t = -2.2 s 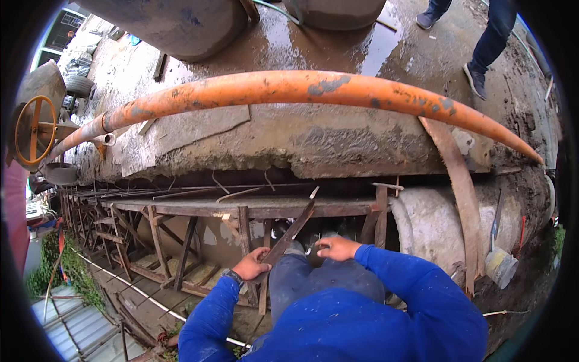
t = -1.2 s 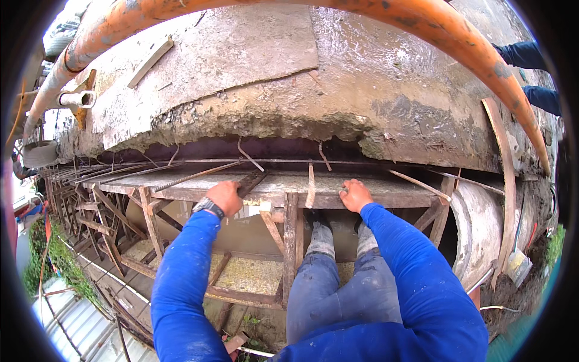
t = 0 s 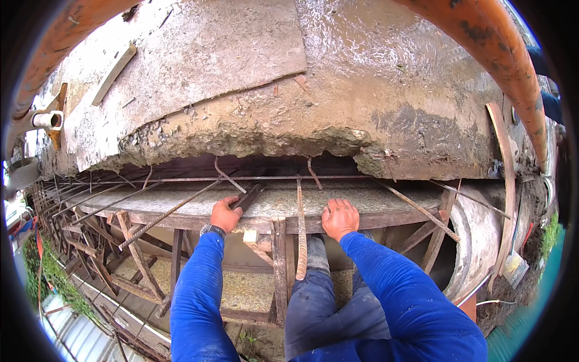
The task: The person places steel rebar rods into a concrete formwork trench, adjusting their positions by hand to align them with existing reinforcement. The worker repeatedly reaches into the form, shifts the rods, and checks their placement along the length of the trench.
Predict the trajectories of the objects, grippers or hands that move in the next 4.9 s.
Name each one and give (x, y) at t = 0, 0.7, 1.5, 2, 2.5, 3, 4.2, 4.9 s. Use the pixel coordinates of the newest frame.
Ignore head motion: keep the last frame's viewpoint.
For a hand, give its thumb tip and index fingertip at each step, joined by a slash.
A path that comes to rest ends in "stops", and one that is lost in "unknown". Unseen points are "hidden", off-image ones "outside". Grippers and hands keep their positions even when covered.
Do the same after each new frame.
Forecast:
dark wooden plank: (247, 199) (254, 196) (265, 191) (273, 200) (275, 195) (282, 198) (267, 191) (265, 189)
left hand: (240, 209)/(235, 198) (251, 204)/(250, 194) (266, 198)/(265, 190) (278, 206)/(282, 196) (265, 204)/(268, 192) (285, 208)/(283, 191) (264, 203)/(265, 192) (260, 197)/(259, 188)

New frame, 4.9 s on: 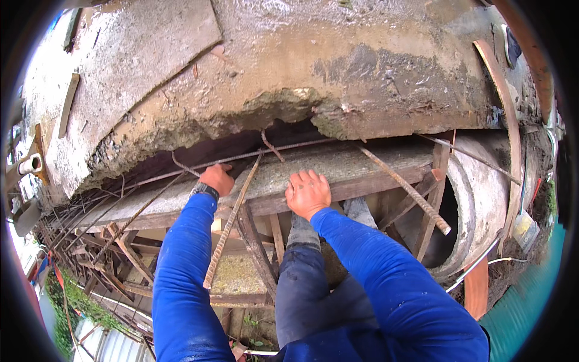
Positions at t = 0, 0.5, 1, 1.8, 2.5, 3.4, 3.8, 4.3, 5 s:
dark wooden plank: (233, 169) (236, 170) (245, 187) (321, 165) (331, 155) (321, 159) (302, 157) (327, 160) (297, 159)
left hand: (229, 179)/(229, 169) (228, 179)/(228, 168) (218, 222)/(221, 196) (314, 183)/(306, 164) (339, 168)/(326, 163) (324, 168)/(309, 167) (306, 166)/(289, 165) (325, 176)/(317, 160) (300, 173)/(291, 159)
right hand: (291, 187)/(295, 184) (293, 185)/(297, 183) (289, 188)/(292, 181) (378, 165)/(379, 163) (381, 163)/(384, 160) (381, 162)/(385, 160) (381, 163)/(384, 161) (378, 165)/(381, 162) (375, 165)/(379, 162)

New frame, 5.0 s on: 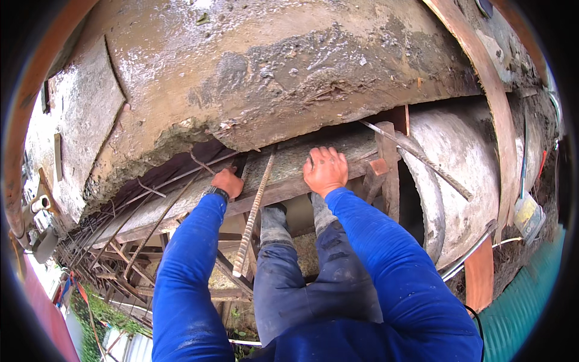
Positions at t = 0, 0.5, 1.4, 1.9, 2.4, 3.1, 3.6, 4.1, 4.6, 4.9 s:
dark wooden plank: (239, 166) (267, 152) (245, 161) (279, 153) (241, 163) (241, 165) (226, 185) (167, 248) (141, 231) (148, 201)
left hand: (241, 179)/(236, 166) (273, 167)/(269, 154) (246, 177)/(240, 164) (278, 168)/(275, 156) (242, 177)/(236, 165) (240, 178)/(235, 170) (226, 210)/(219, 191) (156, 295)/(147, 265) (136, 280)/(124, 252) (135, 227)/(129, 205)
right hand: (309, 162)/(314, 158) (310, 162)/(316, 159) (309, 161)/(314, 158) (312, 162)/(316, 157) (310, 162)/(315, 158) (312, 159)/(316, 155) (261, 221)/(261, 214) (293, 198)/(293, 195) (259, 177)/(263, 173) (256, 179)/(262, 173)

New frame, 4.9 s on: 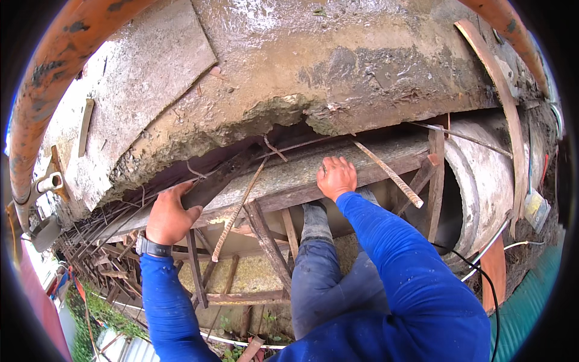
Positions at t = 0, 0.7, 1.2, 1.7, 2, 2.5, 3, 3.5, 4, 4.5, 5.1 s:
dark wooden plank: (217, 180) (244, 156) (258, 151) (252, 155) (261, 150) (251, 148) (255, 151) (241, 154) (258, 149) (231, 157) (269, 146)
left hand: (197, 209)/(189, 184) (238, 170)/(232, 151) (251, 162)/(251, 146) (251, 157)/(252, 154) (259, 158)/(256, 148) (255, 162)/(250, 151) (252, 158)/(247, 150) (236, 168)/(229, 157) (253, 160)/(248, 149) (230, 173)/(221, 162) (260, 158)/(256, 145)

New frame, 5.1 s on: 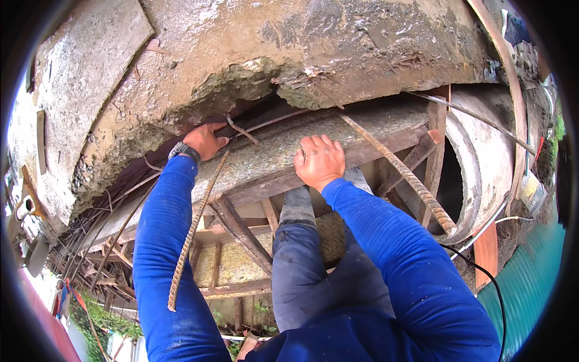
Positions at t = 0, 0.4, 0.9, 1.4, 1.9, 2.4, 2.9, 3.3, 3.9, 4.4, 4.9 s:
dark wooden plank: (237, 125) (216, 135) (200, 145) (184, 146) (200, 140) (205, 141) (238, 123) (244, 114) (210, 137) (228, 128) (203, 140)
left hand: (227, 140)/(222, 125) (211, 149)/(204, 135) (198, 164)/(189, 149) (185, 161)/(177, 148) (192, 159)/(182, 148) (199, 166)/(189, 151) (236, 134)/(228, 120) (245, 129)/(232, 121) (211, 144)/(195, 135) (222, 137)/(213, 131) (202, 152)/(187, 143)

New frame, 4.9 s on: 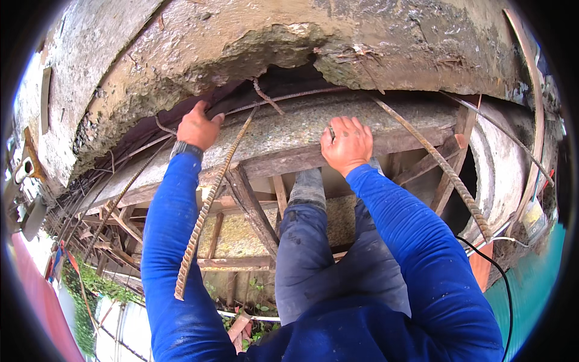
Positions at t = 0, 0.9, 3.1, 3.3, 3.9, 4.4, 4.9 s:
dark wooden plank: (222, 104) (226, 100) (376, 151) (372, 135) (346, 114) (344, 110) (346, 108)
left hand: (220, 116)/(204, 106) (218, 116)/(206, 104) (231, 169)/(219, 164) (242, 159)/(234, 153) (244, 156)/(237, 148) stops
right hand: (328, 131)/(334, 128) (329, 131)/(334, 129) (447, 202)/(429, 165) (431, 171)/(412, 144) (373, 125)/(360, 112) (359, 121)/(351, 104) (360, 122)/(354, 100)

